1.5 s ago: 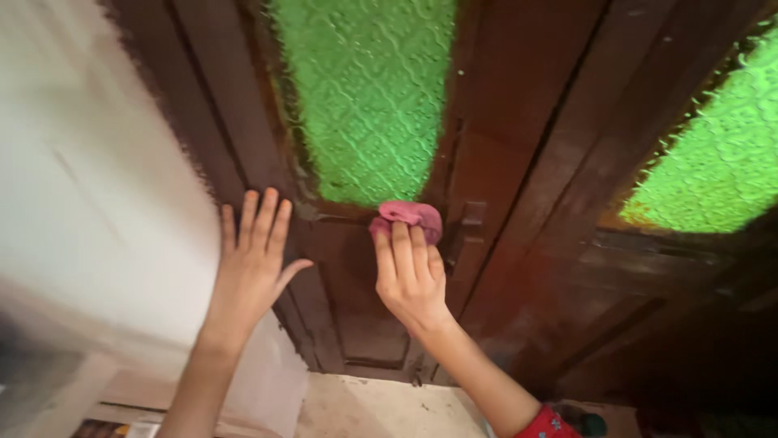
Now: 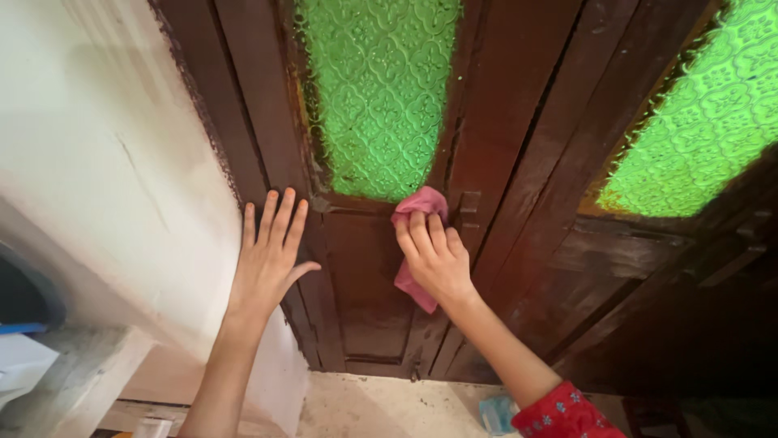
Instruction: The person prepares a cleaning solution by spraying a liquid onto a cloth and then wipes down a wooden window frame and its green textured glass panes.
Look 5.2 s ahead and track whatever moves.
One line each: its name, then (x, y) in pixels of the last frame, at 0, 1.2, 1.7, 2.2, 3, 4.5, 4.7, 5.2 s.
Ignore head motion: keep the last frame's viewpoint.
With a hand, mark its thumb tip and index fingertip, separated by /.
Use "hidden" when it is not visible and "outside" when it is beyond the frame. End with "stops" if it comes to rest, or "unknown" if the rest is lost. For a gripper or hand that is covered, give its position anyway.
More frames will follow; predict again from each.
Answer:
pink cloth: (419, 243) (478, 300) (643, 277) (727, 297) (737, 278) (750, 297) outside (751, 296)
left hand: (319, 268)/(301, 201) (377, 311)/(382, 258) (525, 273)/(558, 233) (609, 270)/(626, 234) (680, 268)/(688, 252) (692, 267)/(693, 254) (713, 269)/(695, 255) (714, 260)/(706, 259)
right hand: (409, 236)/(401, 214) (487, 321)/(489, 307) (639, 265)/(640, 243) (725, 274)/(733, 254) (710, 266)/(713, 239) (765, 262)/(765, 236) outside (775, 280)/outside

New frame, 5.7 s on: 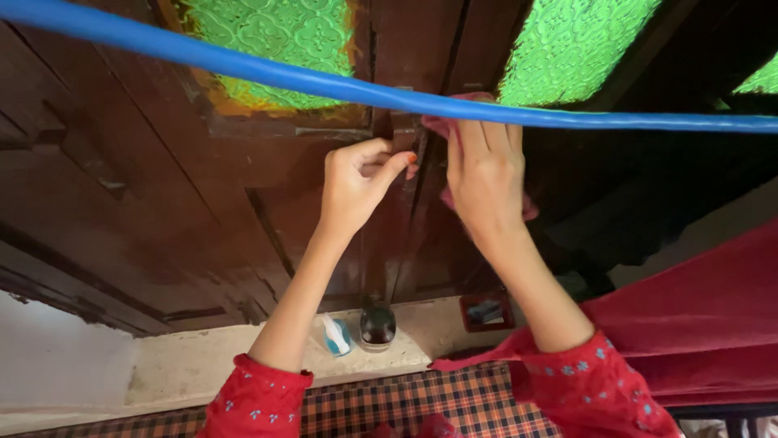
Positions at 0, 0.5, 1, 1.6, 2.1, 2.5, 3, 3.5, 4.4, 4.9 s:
pink cloth: (468, 158) (472, 197) (525, 136) (473, 152) (474, 154) (474, 169) (463, 177) (463, 187) (454, 195) (465, 174)
right hand: (452, 128)/(450, 101) (468, 100)/(479, 114) (533, 108)/(532, 96) (481, 128)/(479, 112) (480, 131)/(472, 114) (485, 148)/(495, 105) (459, 150)/(464, 139) (451, 174)/(448, 166) (450, 175)/(450, 172) (456, 145)/(454, 131)

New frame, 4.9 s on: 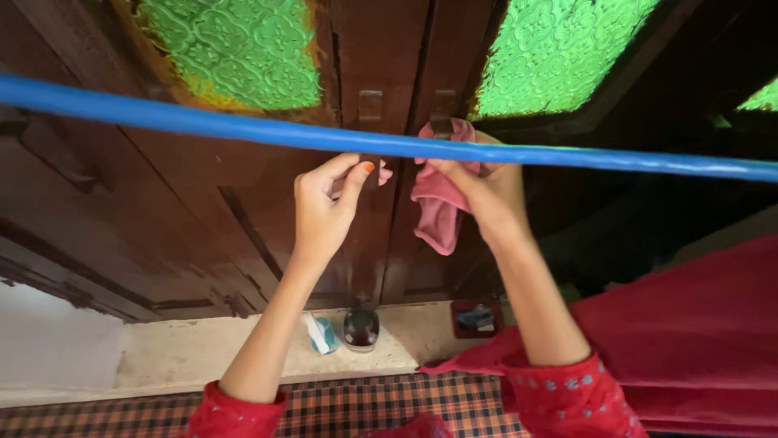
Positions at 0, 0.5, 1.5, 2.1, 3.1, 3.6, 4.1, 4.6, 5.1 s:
pink cloth: (440, 186) (440, 202) (355, 188) (377, 205) (380, 191) (193, 219) (34, 176) (65, 206) (73, 193)
left hand: (367, 162)/(379, 161) (369, 163)/(381, 160) (322, 158)/(321, 126) (324, 177)/(326, 136) (213, 218)/(214, 189) outside outside outside/(7, 152) outside
right hand: (431, 156)/(430, 141) (427, 188)/(426, 168) (363, 150)/(372, 134) (378, 173)/(380, 165) (384, 163)/(392, 150) (197, 215)/(215, 198) (14, 106)/(69, 131) (52, 183)/(74, 178) (65, 170)/(87, 166)

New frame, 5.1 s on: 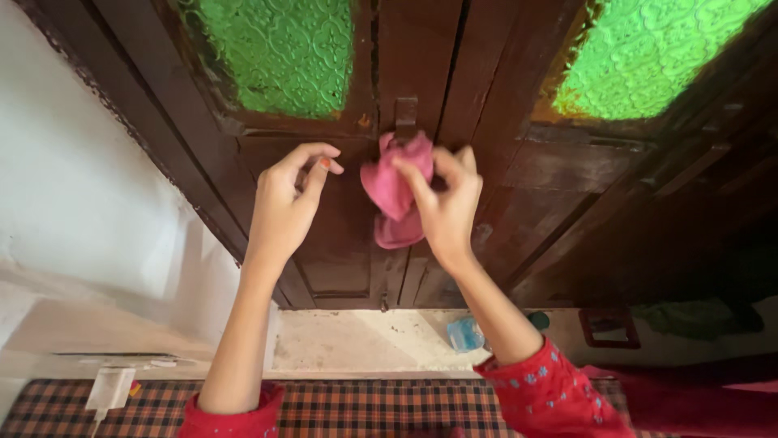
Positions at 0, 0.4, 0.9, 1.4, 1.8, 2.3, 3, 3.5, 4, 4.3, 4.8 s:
pink cloth: (396, 189) (407, 191) (409, 206) (600, 223) (642, 246) (618, 262) (594, 279) (561, 272) (515, 198) (492, 218) (523, 245)
left hand: (323, 161)/(332, 151) (317, 154)/(328, 154) (319, 162)/(328, 153) (424, 221)/(414, 181) (544, 271)/(534, 238) (488, 303)/(475, 272) (424, 310)/(436, 269) (406, 310)/(416, 276) (436, 246)/(441, 218) (442, 241)/(436, 214) (443, 260)/(431, 207)
right hand: (398, 168)/(409, 165) (401, 167)/(417, 159) (413, 187)/(423, 179) (599, 214)/(609, 198) (643, 236)/(646, 218) (626, 261)/(627, 242) (600, 285)/(615, 263) (564, 272)/(583, 260) (503, 199)/(512, 183) (479, 233)/(478, 209) (511, 255)/(475, 251)

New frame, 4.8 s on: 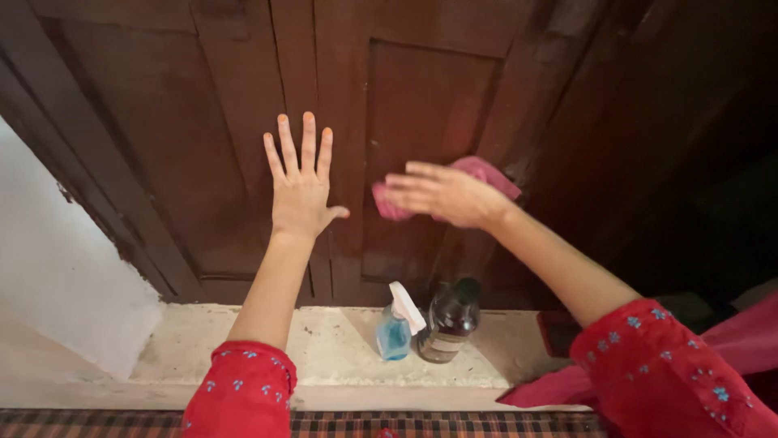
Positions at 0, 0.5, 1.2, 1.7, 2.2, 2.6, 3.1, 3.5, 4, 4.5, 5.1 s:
pink cloth: (444, 189) (437, 167) (477, 362) (433, 352) (259, 340) (229, 337) (358, 322) (395, 296) (381, 292) (419, 293) (381, 294)
blue spray bottle with white trigger: (396, 325) (396, 325) (398, 323) (337, 293) (138, 300) (97, 295) (223, 311) (272, 311) (257, 323) stops
clear bottle with green cap: (449, 322) (449, 322) (448, 322) (403, 326) (223, 310) (197, 302) stops
left hand: (350, 212)/(325, 128) (350, 216)/(324, 143) (410, 355)/(382, 296) (352, 316)/(332, 281) (168, 311)/(129, 298) (140, 310)/(92, 287) (234, 329)/(181, 287) (291, 325)/(259, 293) (293, 350)/(240, 337) (373, 332)/(361, 296) (379, 337)/(364, 303)
right hand: (433, 206)/(384, 193) (413, 181)/(387, 157) (452, 355)/(476, 300) (399, 359)/(416, 306) (222, 351)/(249, 292) (198, 342)/(231, 286) (337, 324)/(360, 298) (393, 294)/(387, 273) (378, 304)/(367, 284) (424, 305)/(421, 286) (375, 309)/(372, 288)

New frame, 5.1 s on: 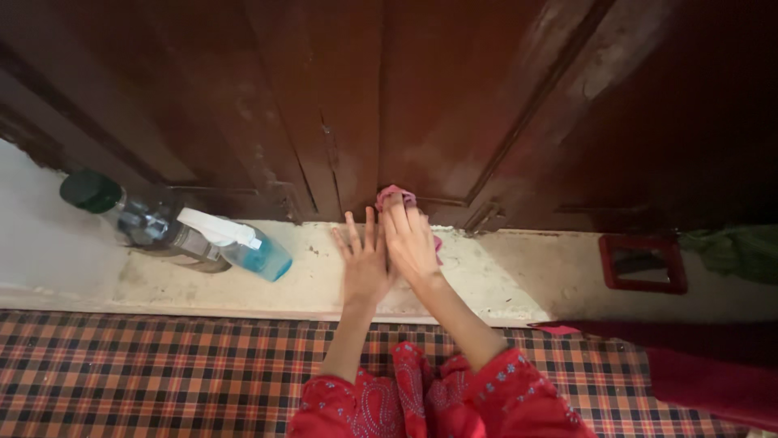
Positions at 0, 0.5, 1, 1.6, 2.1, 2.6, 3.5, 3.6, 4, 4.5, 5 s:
pink cloth: (401, 209) (455, 214) outside (584, 58) (497, 202) (546, 78) outside outside outside (404, 122) outside
left hand: (398, 257)/(380, 216) (399, 249)/(379, 213) (421, 227)/(436, 194) (457, 110)/(473, 62) (457, 112)/(475, 66) (457, 109)/(472, 63) (439, 118)/(446, 79) (421, 120)/(428, 91) (352, 100)/(332, 57) (351, 102)/(338, 60) (337, 33)/outside
right hand: (393, 227)/(390, 202) (461, 237)/(455, 205) (668, 11)/outside (558, 113)/(576, 59) (485, 232)/(483, 203) (564, 112)/(551, 60) outside outside (333, 45)/outside (384, 156)/(390, 107) outside

